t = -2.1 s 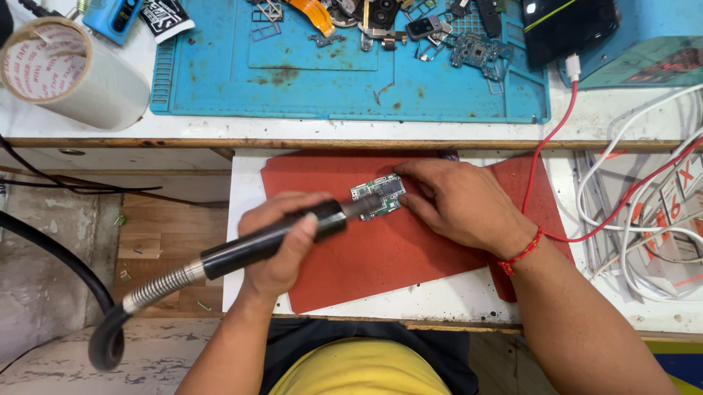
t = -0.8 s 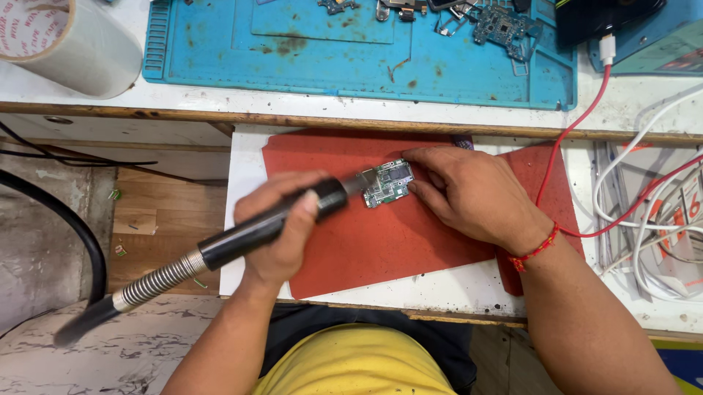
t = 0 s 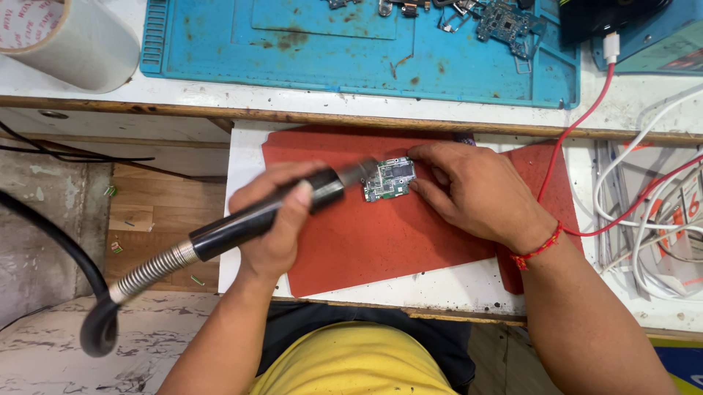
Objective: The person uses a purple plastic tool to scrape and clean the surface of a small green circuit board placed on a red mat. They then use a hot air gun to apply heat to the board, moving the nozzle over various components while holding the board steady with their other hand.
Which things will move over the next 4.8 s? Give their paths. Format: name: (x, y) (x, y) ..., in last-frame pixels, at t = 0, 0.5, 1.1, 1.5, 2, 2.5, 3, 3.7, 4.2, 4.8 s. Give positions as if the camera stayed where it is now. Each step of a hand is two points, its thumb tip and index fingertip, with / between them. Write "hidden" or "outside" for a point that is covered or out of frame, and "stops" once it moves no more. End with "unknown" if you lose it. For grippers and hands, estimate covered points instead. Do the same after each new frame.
black hot air gun: (264, 217) (276, 224) (266, 212) (268, 222) (262, 211) (267, 214) (274, 220) (265, 224) (276, 228) (356, 31)
left hand: (303, 190)/(314, 170) (326, 207)/(332, 181) (304, 183)/(310, 160) (311, 197)/(317, 175) (300, 179)/(307, 161) (309, 188)/(319, 170) (318, 201)/(329, 182) (308, 203)/(321, 185) (319, 211)/(326, 190) (453, 93)/(428, 93)
right hand: (417, 185)/(411, 152) (414, 188)/(407, 154) (414, 189)/(412, 155) (416, 182)/(413, 152) (417, 184)/(412, 154) (417, 187)/(412, 158) (415, 186)/(410, 155) (415, 201)/(408, 150) (419, 196)/(411, 152) (428, 199)/(429, 173)

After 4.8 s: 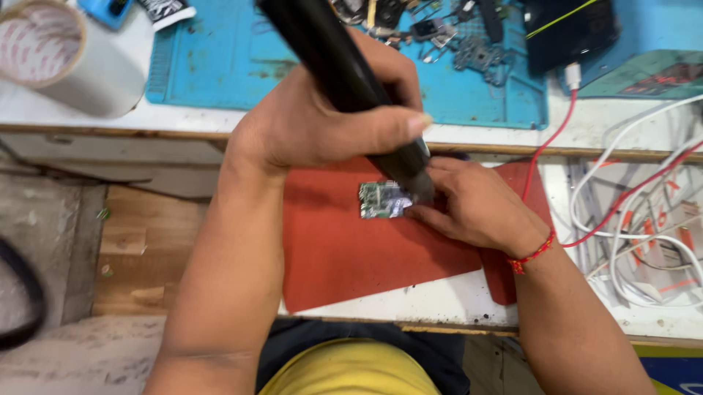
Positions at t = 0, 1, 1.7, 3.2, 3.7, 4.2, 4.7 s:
black hot air gun: (338, 71) (298, 214) (278, 211) (280, 228) (286, 235) (282, 226) (281, 224)
left hand: (425, 123)/(404, 122) (363, 196)/(358, 177) (330, 192)/(331, 169) (322, 212)/(326, 193) (329, 220)/(332, 199) (328, 216)/(333, 195) (328, 212)/(329, 190)
right hand: (413, 215)/(412, 191) (421, 200)/(414, 175) (420, 200)/(412, 172) (414, 203)/(408, 177) (413, 209)/(406, 178) (418, 201)/(409, 178) (418, 205)/(408, 181)

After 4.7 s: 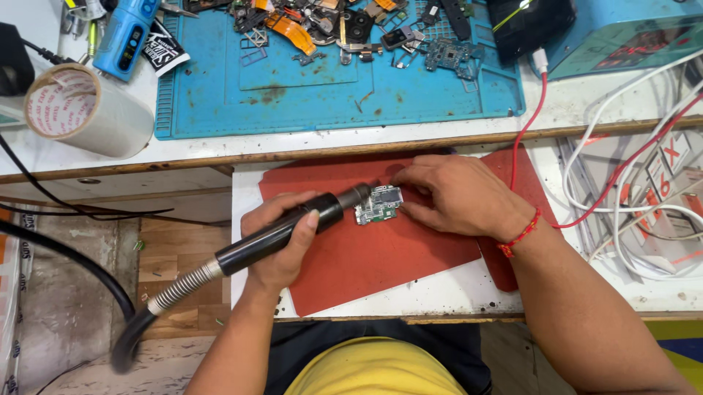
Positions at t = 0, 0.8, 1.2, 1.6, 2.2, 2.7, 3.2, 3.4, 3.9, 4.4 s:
black hot air gun: (278, 235) (277, 237) (280, 243) (278, 236) (268, 239) (271, 245) (268, 237) (272, 239) (278, 250) (266, 240)
small green circuit board: (378, 204) (379, 204) (383, 203) (376, 207) (367, 214) (367, 211) (368, 209) (368, 210) (371, 206) (374, 205)
left hand: (319, 219)/(320, 199) (315, 223)/(318, 204) (318, 227)/(319, 207) (319, 222)/(319, 206) (309, 223)/(311, 206) (309, 226)/(313, 208) (309, 220)/(310, 203) (314, 222)/(312, 203) (318, 231)/(320, 213) (305, 226)/(309, 211)

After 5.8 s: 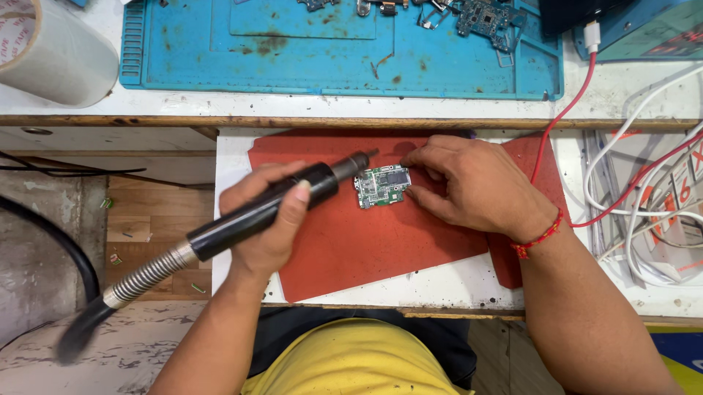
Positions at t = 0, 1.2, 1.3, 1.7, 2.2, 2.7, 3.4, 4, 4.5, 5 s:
black hot air gun: (261, 213) (255, 241) (257, 245) (261, 245) (260, 240) (248, 230) (257, 239) (265, 248) (261, 234) (263, 238)
left hand: (313, 200)/(311, 179) (301, 219)/(303, 196) (302, 225)/(305, 199) (304, 221)/(309, 199) (305, 213)/(302, 192) (293, 209)/(297, 192) (301, 222)/(306, 200) (307, 225)/(308, 201) (308, 219)/(309, 196) (306, 216)/(307, 194)
right hand: (416, 191)/(409, 164) (414, 191)/(407, 162) (415, 195)/(403, 160) (411, 197)/(401, 158) (411, 198)/(401, 159) (414, 192)/(399, 156) (405, 191)/(396, 164) (402, 193)/(390, 166) stops

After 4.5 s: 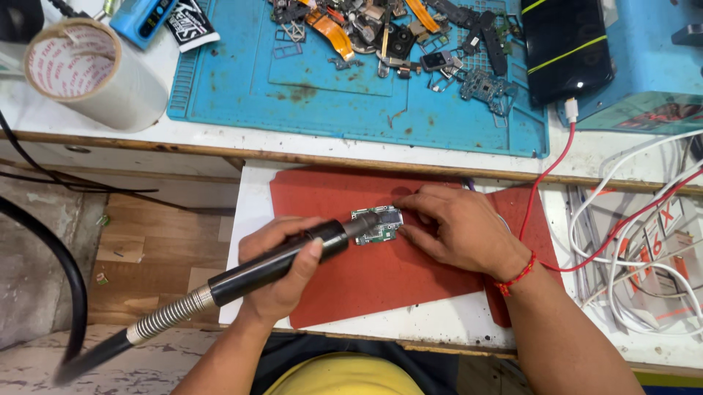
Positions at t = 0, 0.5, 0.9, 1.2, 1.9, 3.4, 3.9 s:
black hot air gun: (278, 263) (280, 267) (278, 262) (287, 275) (270, 271) (258, 263) (256, 260)
left hand: (324, 252)/(324, 230) (322, 249)/(322, 228) (323, 251)/(323, 230) (324, 253)/(325, 232) (303, 245)/(307, 228) (299, 243)/(303, 227) (297, 237)/(300, 222)

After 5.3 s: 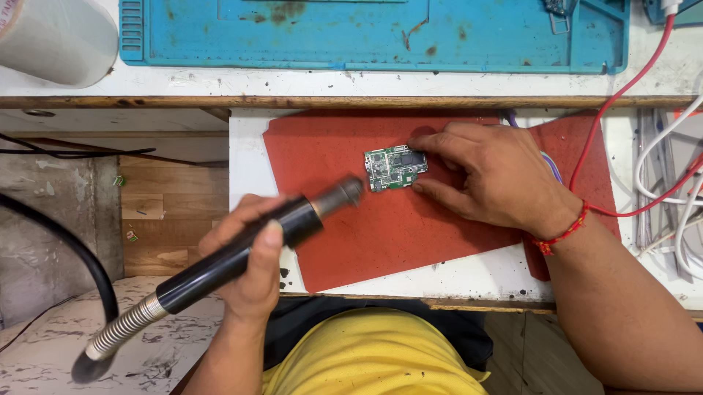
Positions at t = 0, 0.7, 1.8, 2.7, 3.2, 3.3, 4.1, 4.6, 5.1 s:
black hot air gun: (239, 258) (262, 270) (250, 259) (255, 258) (261, 250) (267, 264) (256, 256) (249, 254) (245, 253)
small green circuit board: (395, 167) (375, 188) (368, 189) (372, 176) (373, 181) stops
left hand: (282, 231)/(287, 201) (303, 242)/(306, 216) (301, 235)/(299, 206) (301, 233)/(297, 205) (308, 232)/(304, 201) (310, 236)/(310, 205) (305, 233)/(305, 205) (298, 234)/(302, 207) (295, 227)/(296, 199)
right hand: (421, 186)/(414, 143) (409, 193)/(401, 163) (406, 193)/(393, 165) (405, 180)/(391, 149) (403, 184)/(392, 151) (407, 187)/(392, 154) stops

